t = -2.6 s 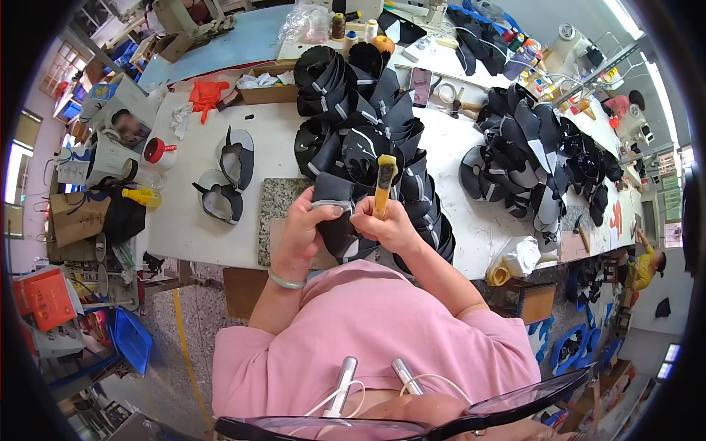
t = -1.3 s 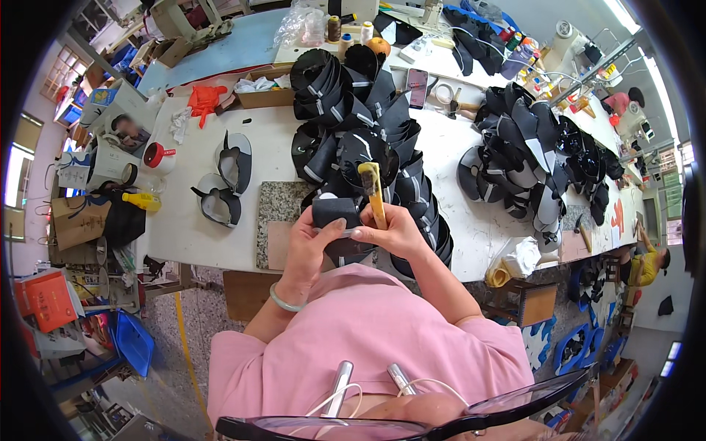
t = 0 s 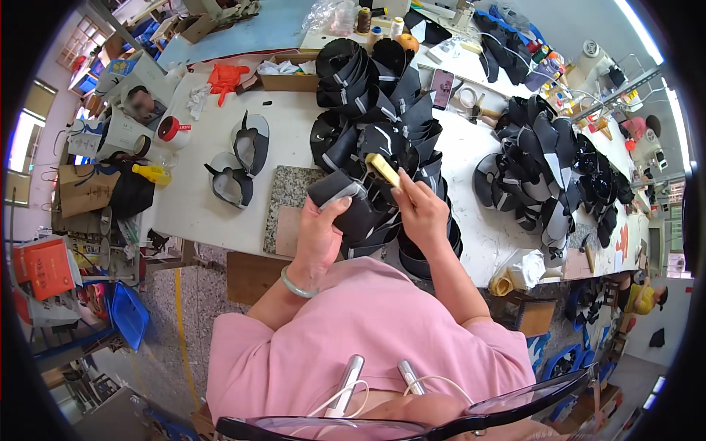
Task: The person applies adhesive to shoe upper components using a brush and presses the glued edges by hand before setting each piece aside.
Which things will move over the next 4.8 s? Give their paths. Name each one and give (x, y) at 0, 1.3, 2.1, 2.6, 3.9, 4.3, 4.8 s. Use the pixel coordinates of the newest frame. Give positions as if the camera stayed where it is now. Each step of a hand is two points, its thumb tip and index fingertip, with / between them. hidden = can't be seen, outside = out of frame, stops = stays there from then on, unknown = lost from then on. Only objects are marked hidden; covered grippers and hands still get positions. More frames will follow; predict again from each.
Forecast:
yellow-handled glue brush: (388, 174) (376, 187) (430, 131) (464, 86) (448, 165) (430, 207) (438, 235)
black shoe upper with grey stripe: (342, 202) (315, 175) (294, 134) (236, 110) (254, 142) stops
black shoe upper with grey stripe: hidden hidden hidden hidden hidden (388, 149) (396, 186)
left hand: (345, 197)/(342, 180) (339, 195)/(330, 175) (302, 140)/(289, 119) (240, 123)/(230, 114) (341, 147)/(339, 144) (387, 176)/(389, 164) (397, 192)/(394, 197)
right hand: (395, 192)/(400, 172) (388, 204)/(387, 181) (416, 145)/(423, 144) (449, 98)/(468, 87) (431, 173)/(426, 174) (416, 215)/(411, 213) (422, 243)/(419, 240)

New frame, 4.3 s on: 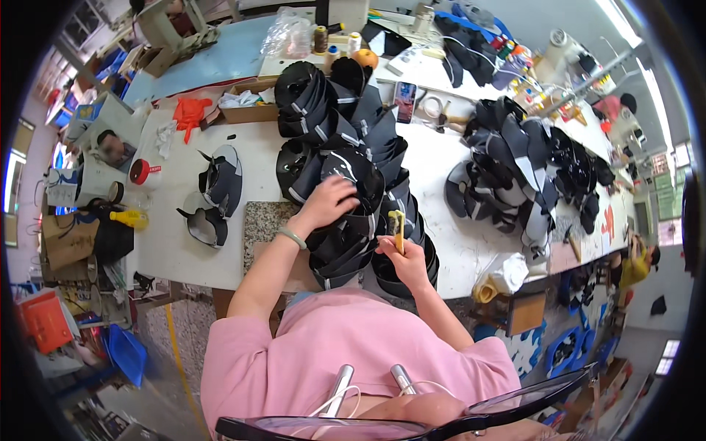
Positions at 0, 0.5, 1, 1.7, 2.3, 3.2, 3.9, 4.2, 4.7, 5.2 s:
yellow-handled glue brush: (398, 233) (410, 259) (436, 266) (441, 263) (447, 253) (461, 252) (454, 261) (468, 278) (490, 313) (480, 333)
black shoe upper with grey stripe: (351, 176) (362, 215) (386, 270) (380, 256) (383, 251) (402, 262) (405, 271) (416, 283) (450, 311) (451, 337)
left hand: (353, 204)/(354, 191) (364, 221)/(362, 225) (394, 270)/(404, 265) (399, 287)/(395, 261) (405, 274)/(402, 255) (417, 265)/(416, 245) (409, 254)/(409, 256) (417, 260)/(418, 262) (457, 301)/(459, 301) (458, 328)/(460, 329)
right hand: (384, 242)/(380, 240) (394, 269)/(391, 265) (401, 279)/(405, 271) (411, 276)/(407, 276) (416, 265)/(408, 265) (427, 267)/(422, 270) (425, 277)/(422, 278) (435, 292)/(431, 291) (460, 324)/(459, 323) (459, 345)/(458, 337)

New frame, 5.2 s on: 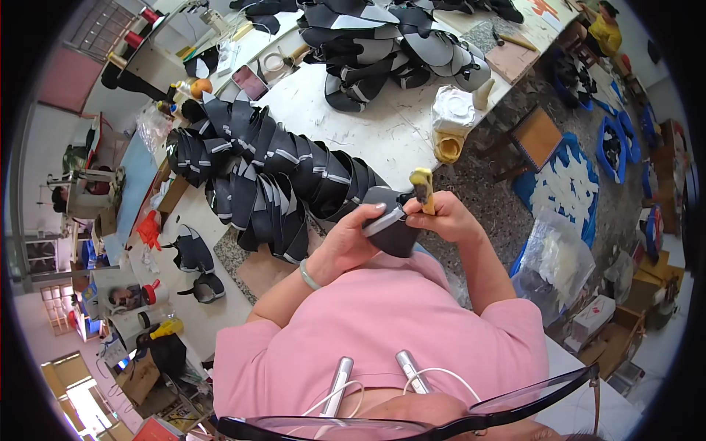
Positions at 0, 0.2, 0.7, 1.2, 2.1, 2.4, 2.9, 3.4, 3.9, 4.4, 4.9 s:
yellow-handled glue brush: (426, 192) (433, 179) (427, 171) (455, 153) (395, 160) (365, 168) (336, 170) (347, 162) (317, 178) (286, 175) (290, 192)
black shoe upper with grey stripe: (389, 222) (372, 193) (359, 193) (309, 208) (338, 188) (319, 204) (277, 208) (328, 206) (309, 214) (259, 243) (126, 273)
left hand: (380, 207)/(393, 206) (390, 217)/(392, 203) (365, 214)/(371, 199) (296, 211)/(301, 189) (357, 199)/(355, 180) (337, 207)/(332, 191) (317, 220)/(308, 204) (300, 208)/(311, 196) (276, 216)/(287, 201) (241, 250)/(243, 233) (131, 291)/(127, 280)
right hand: (410, 222)/(403, 216) (417, 213)/(410, 209) (415, 192)/(413, 189) (460, 158)/(462, 158) (408, 181)/(408, 167) (383, 186)/(383, 169) (356, 187)/(351, 169) (364, 174)/(363, 159) (340, 188)/(334, 173) (307, 179)/(299, 165) (306, 196)/(299, 185)

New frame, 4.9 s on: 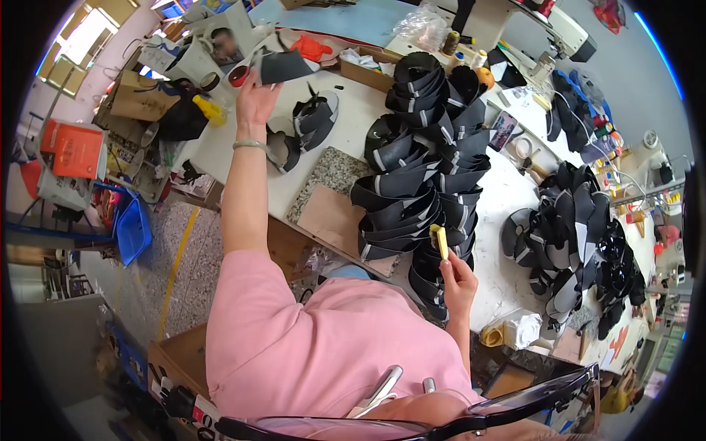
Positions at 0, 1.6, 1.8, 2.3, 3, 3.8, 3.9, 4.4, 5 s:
yellow-handled glue brush: (442, 244) (449, 245) (464, 246) (492, 270) (494, 274) (499, 274) (505, 275) (496, 263) (481, 280)
black shoe upper with grey stripe: (284, 66) (303, 128) stops
black shoe upper with grey stripe: hidden (385, 132) (416, 198) (464, 243) (451, 240) (449, 248) (453, 255) (453, 243) (445, 260)
left hand: (253, 71)/(263, 60) (371, 128)/(373, 137) (413, 171)/(422, 179) (464, 255)/(473, 241) (454, 268)/(459, 241) (457, 245)/(466, 237) (458, 248)/(468, 243) (458, 249)/(462, 230) (449, 256)/(461, 245)
right hand: (444, 263)/(450, 250) (438, 263)/(448, 252) (440, 250)/(455, 238) (473, 271)/(472, 267) (467, 270)/(461, 263) (461, 267)/(457, 266) (466, 269)/(461, 267) (466, 263)/(461, 264) (448, 286)/(445, 291)

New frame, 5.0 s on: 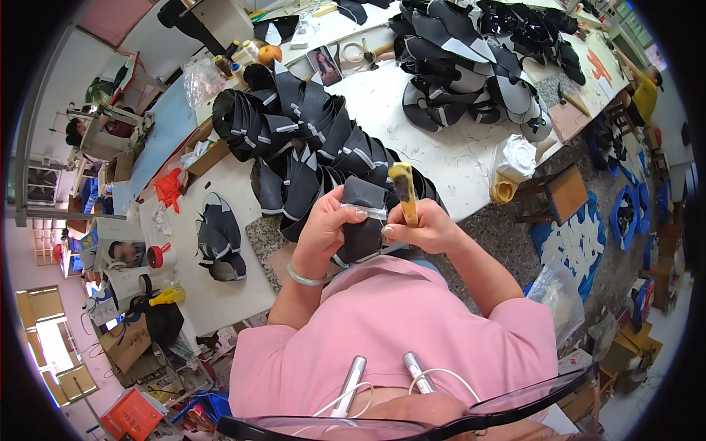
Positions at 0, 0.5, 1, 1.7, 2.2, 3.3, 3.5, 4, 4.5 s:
yellow-handled glue brush: (407, 195) (408, 170) (421, 168) (445, 181) (427, 182) (367, 181) (366, 185) (365, 190) (390, 168)
black shoe upper with grey stripe: (363, 218) (367, 199) (365, 188) (404, 207) (371, 184) (158, 224) (190, 241) (203, 249) (203, 249)
left hand: (362, 212)/(365, 192) (372, 199)/(370, 183) (377, 200)/(374, 180) (390, 193)/(399, 188) (391, 200)/(380, 176) (153, 239)/(152, 225) (178, 252)/(181, 241) (273, 198)/(261, 199) (262, 184)/(269, 181)
right hand: (387, 232)/(393, 236) (411, 195)/(411, 175) (429, 192)/(431, 175) (452, 202)/(456, 186) (439, 200)/(442, 180) (381, 189)/(375, 179) (379, 193)/(374, 184) (380, 198)/(375, 188) (371, 199)/(367, 178)

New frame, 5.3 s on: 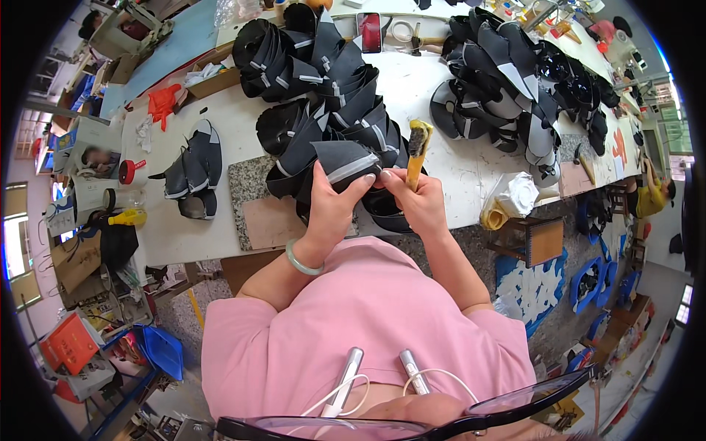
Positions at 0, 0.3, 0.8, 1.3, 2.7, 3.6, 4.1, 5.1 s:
yellow-handled glue brush: (416, 155) (414, 151) (416, 155) (426, 168) (422, 168) (450, 185) (482, 237) (488, 238)
black shoe upper with grey stripe: (346, 164) (346, 162) (345, 164) (351, 179) (361, 193) (418, 197) (455, 248) (466, 263)
left hand: (370, 178)/(352, 155) (374, 182)/(356, 158) (377, 186)/(357, 163) (366, 179)/(359, 156) (370, 184)/(373, 178) (419, 198)/(417, 187) (453, 240)/(452, 231) (459, 241)/(461, 241)
right hand: (387, 175)/(382, 178) (390, 173)/(380, 182) (389, 177)/(384, 182) (393, 186)/(389, 190) (382, 201)/(384, 204) (418, 212)/(421, 214) (448, 254)/(449, 250) (457, 253)/(456, 248)

